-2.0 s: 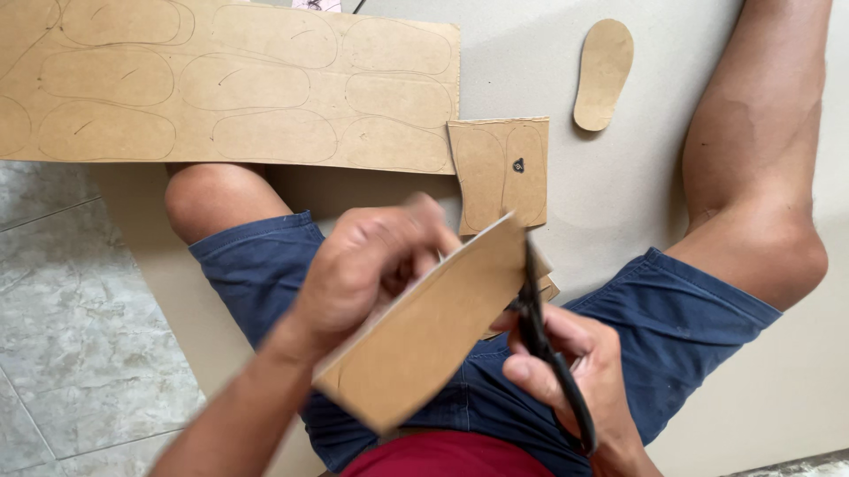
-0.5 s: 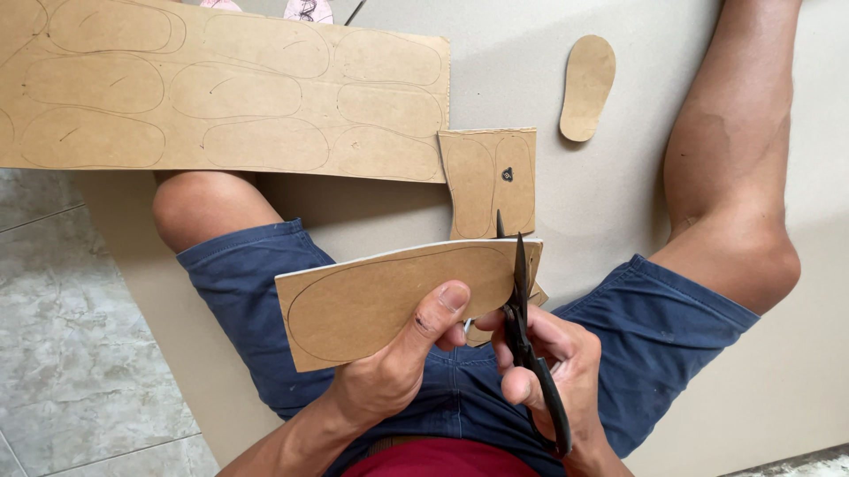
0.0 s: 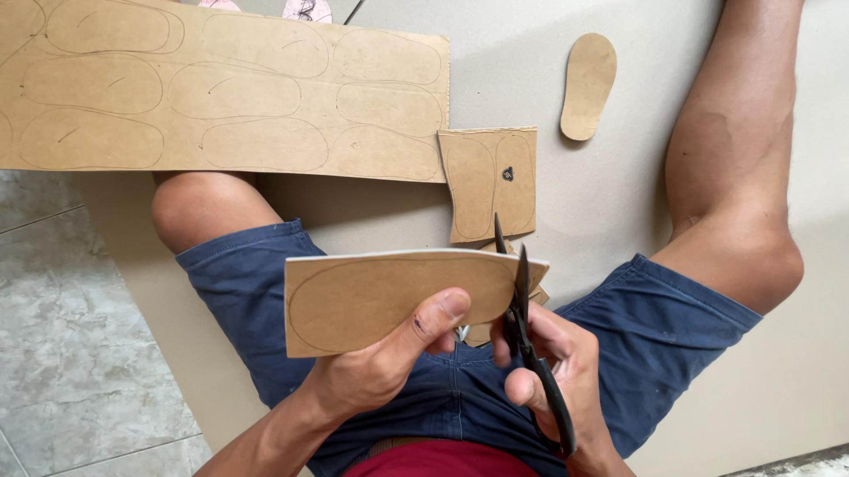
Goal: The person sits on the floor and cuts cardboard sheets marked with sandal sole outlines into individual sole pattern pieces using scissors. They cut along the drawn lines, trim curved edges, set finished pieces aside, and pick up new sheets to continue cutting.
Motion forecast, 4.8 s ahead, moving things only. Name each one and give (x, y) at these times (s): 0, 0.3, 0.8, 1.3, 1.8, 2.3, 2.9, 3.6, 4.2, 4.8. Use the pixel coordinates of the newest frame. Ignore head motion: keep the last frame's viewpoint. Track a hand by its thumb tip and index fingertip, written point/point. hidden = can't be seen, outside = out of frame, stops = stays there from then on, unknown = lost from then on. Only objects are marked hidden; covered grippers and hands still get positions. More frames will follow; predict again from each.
black scissors: (524, 342) (522, 344) (523, 343) (517, 353) (521, 364) (517, 364) (517, 360) (522, 355) (525, 344) (525, 356)
cardboard sole piece with grey backing: (405, 299) (396, 284) (393, 273) (389, 231) (416, 240) (421, 243) (438, 276) (455, 284) (467, 317) (473, 342)
left hand: (453, 300)/(458, 305) (445, 296)/(451, 302) (446, 300)/(446, 299) (428, 272)/(425, 275) (425, 273)/(430, 287) (424, 273)/(431, 283) (445, 296)/(441, 322) (459, 295)/(458, 316) (459, 293)/(468, 297) (467, 303)/(476, 310)
right hand: (518, 389)/(489, 325) (516, 396)/(492, 337) (524, 405)/(497, 344) (511, 419)/(483, 358) (511, 414)/(487, 354) (487, 417)/(490, 373) (483, 386)/(490, 372) (501, 390)/(497, 382) (485, 373)/(489, 342) (478, 372)/(479, 340)

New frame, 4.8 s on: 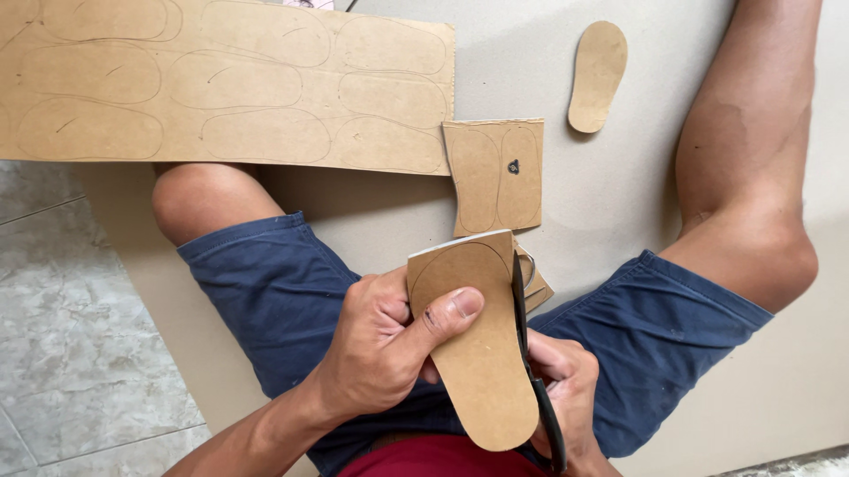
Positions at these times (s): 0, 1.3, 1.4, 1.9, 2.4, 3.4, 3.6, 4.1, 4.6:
black scissors: (528, 351) (523, 358) (528, 358) (539, 334) (526, 347) (523, 359) stops
cardboard sole piece with grey backing: (475, 338) (447, 373) (447, 376) (441, 322) (418, 327) (399, 301) (400, 304) (395, 299) (394, 288)
curved cardboard offcut: hidden hidden hidden (517, 208) (487, 202) (503, 236) (513, 208) (502, 220) (495, 230)
left hand: (470, 299)/(479, 306) (468, 330)/(493, 328) (466, 335)/(492, 333) (482, 289)/(488, 260) (460, 303)/(485, 298) (448, 304)/(458, 308) (452, 314)/(458, 320) (448, 317)/(448, 322) (436, 314)/(431, 315)
right hand: (480, 367)/(482, 335) (483, 380)/(486, 345) (495, 386)/(491, 337) (513, 393)/(500, 347) (518, 403)/(487, 325) (516, 416)/(487, 357) (525, 419)/(495, 360) (516, 428)/(488, 368) (511, 437)/(509, 383)

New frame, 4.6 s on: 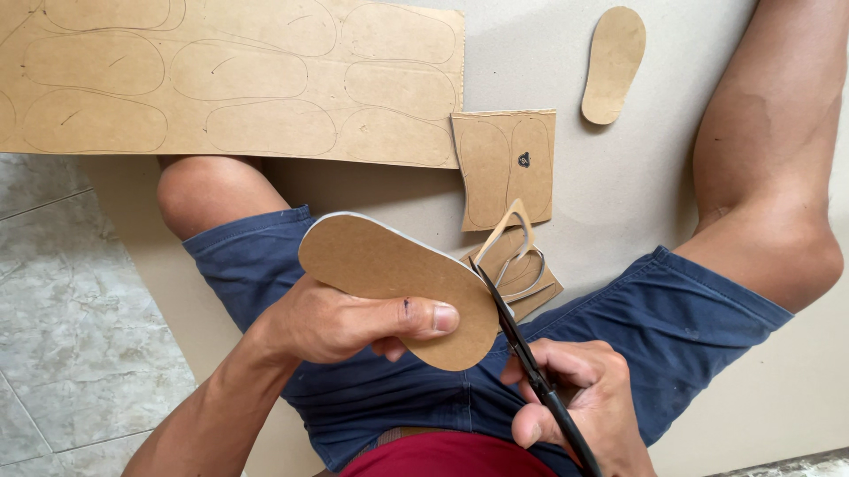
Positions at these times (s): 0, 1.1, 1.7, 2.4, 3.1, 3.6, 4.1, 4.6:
black scissors: (525, 358) (578, 305) (552, 306) (575, 274) (571, 275) (542, 301) (548, 342) (576, 293)
cardboard sole piece with grey backing: (401, 285) (498, 288) (474, 250) (517, 285) (503, 241) (438, 215) (430, 247) (496, 255)
curved cardboard offcut: (507, 228) (348, 263) stops
left hand: (443, 312)/(438, 313) (460, 259)/(473, 226) (463, 264)/(476, 246) (500, 287)/(493, 208) (491, 245)/(502, 226) (457, 261)/(482, 260) (466, 288)/(491, 298) (478, 266)/(492, 238)
right hand: (518, 436)/(517, 381) (516, 335)/(518, 303) (538, 334)/(515, 323) (541, 298)/(529, 282) (520, 285)/(520, 263) (543, 331)/(510, 317) (537, 418)/(537, 357) (541, 322)/(533, 300)

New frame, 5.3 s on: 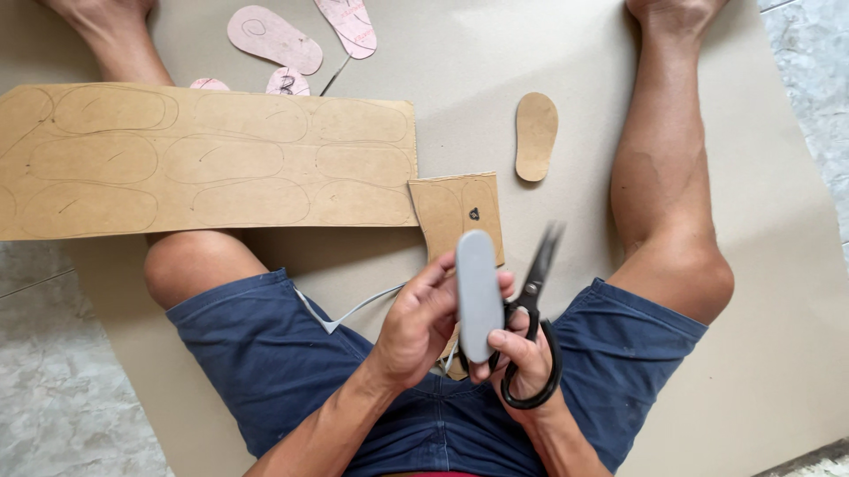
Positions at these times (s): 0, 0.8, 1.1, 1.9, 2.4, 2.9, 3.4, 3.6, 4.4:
black scissors: (531, 311) (617, 206) (573, 233) (562, 280) (595, 292) (564, 299) (545, 138) (542, 131) (548, 159)
cardboard sole piece with grey backing: (478, 295) (571, 134) (538, 128) (538, 128) (538, 128) (538, 128) (538, 128) (538, 128) (526, 141)
cardboard sole cutout: (536, 136) (536, 136) (536, 136) (536, 136) (536, 136) (536, 136) (521, 142) (517, 143) (502, 148)
cardboard square with black logo: (458, 216) (458, 216) (458, 216) (493, 232) (486, 270) (475, 274) (410, 163) (431, 145) (491, 113)
curved cardboard offcut: (334, 315) (334, 315) (334, 315) (425, 262) (453, 248) stops
left hand: (452, 279)/(486, 259) (429, 275)/(434, 258) (409, 261)/(408, 246) (470, 260)/(451, 254) (454, 281)/(453, 265) (434, 289)/(435, 261) (390, 174)/(388, 157) (416, 145)/(411, 127) (501, 155)/(503, 146)
right hand: (498, 336)/(481, 325) (593, 202)/(596, 203) (549, 241)/(552, 243) (546, 283)/(531, 291) (582, 297)/(553, 298) (524, 311)/(524, 308) (513, 130)/(555, 125) (522, 127)/(546, 124) (519, 163)/(538, 171)

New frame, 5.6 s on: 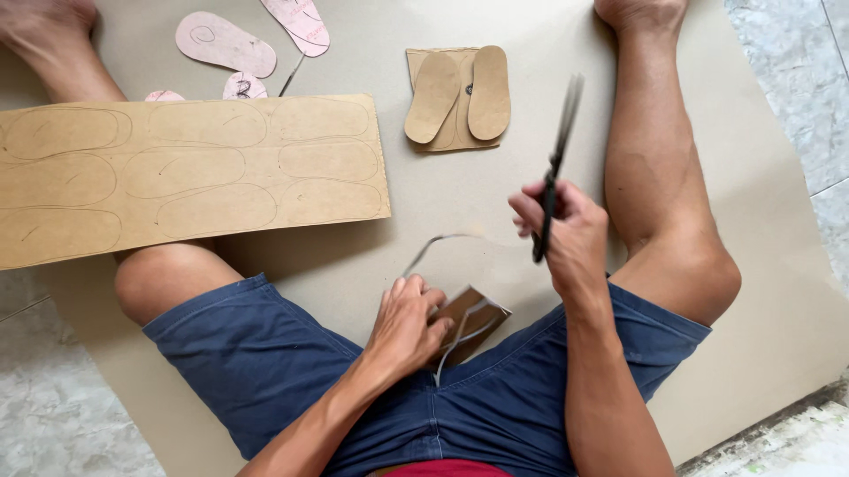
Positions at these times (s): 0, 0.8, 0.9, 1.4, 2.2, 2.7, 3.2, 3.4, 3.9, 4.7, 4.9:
black scissors: (552, 179) (488, 319) (489, 314) (534, 295) (683, 216) (685, 211) (713, 234) (716, 168) (532, 150) (501, 125) (503, 152)
cardboard sole piece with grey backing: (490, 93) (490, 93) (490, 93) (490, 93) (490, 90) (531, 148) (521, 154) (521, 154) (518, 158) (576, 39) (576, 39)
cardboard sole cutout: (432, 97) (432, 97) (432, 97) (432, 97) (432, 97) (432, 97) (421, 100) (451, 136) (490, 79) (534, 29) (534, 29)
cardboard square with black logo: (456, 101) (456, 101) (456, 101) (456, 101) (456, 101) (456, 101) (456, 101) (456, 101) (456, 101) (450, 107) (423, 146)
plain cardboard square with sole outlines: (462, 325) (356, 243) (356, 249) (420, 304) (623, 155) (618, 152) (643, 172) (646, 101) (557, 37) stops
curved cardboard offcut: (438, 244) (497, 243) stops
left hand: (446, 326)/(441, 301) (349, 263)/(343, 219) (349, 271)/(343, 220) (403, 291)/(387, 241) (505, 155)/(481, 113) (534, 168)/(516, 114) (424, 118)/(407, 92) (444, 136)/(444, 143) (481, 76)/(484, 72) (441, 135)/(393, 101) (428, 135)/(419, 128)
right hand: (520, 198)/(528, 192) (491, 353)/(458, 304) (492, 352)/(456, 302) (495, 318)/(495, 303) (644, 207)/(645, 197) (639, 208)/(644, 208) (664, 222)/(668, 229) (667, 158)/(667, 155) (513, 147)/(548, 142) (482, 132)/(499, 136) (475, 154)/(480, 158)

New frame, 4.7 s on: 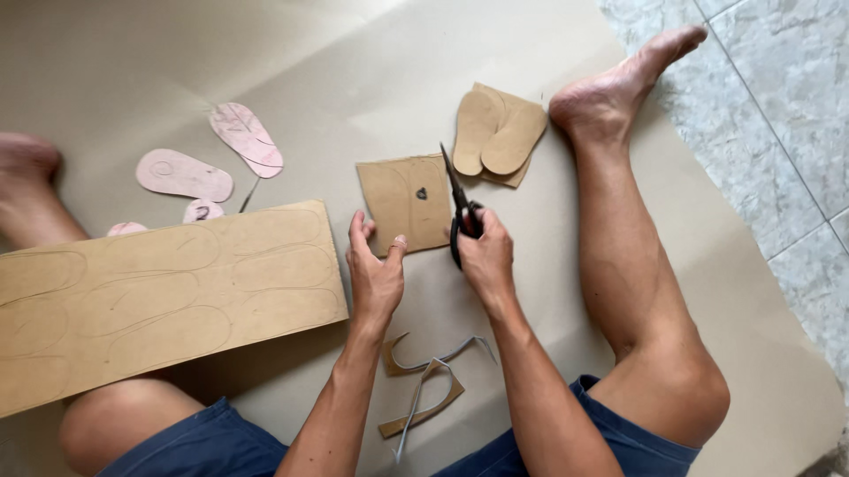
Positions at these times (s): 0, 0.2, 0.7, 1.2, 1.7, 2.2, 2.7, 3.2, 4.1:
black scissors: (462, 209) (465, 237) (447, 399) (446, 418) (458, 443) (460, 444) (468, 442) (467, 438) (489, 476)
cardboard square with black logo: (407, 203) (384, 242) (274, 332) (269, 369) (275, 395) (271, 400) (288, 418) (302, 423) (342, 442)
left hand: (403, 226)/(355, 196) (390, 229)/(383, 218) (311, 362)/(303, 314) (306, 405)/(295, 349) (311, 430)/(309, 373) (303, 437)/(297, 371) (314, 453)/(317, 399) (306, 451)/(316, 398) (331, 451)/(345, 416)
right hand: (444, 218)/(461, 219) (437, 241)/(444, 243) (449, 442)/(418, 379) outside/(426, 414) outside/(441, 440) outside/(440, 442) (433, 463)/(442, 447) (435, 462)/(444, 452) (444, 456)/(444, 438)

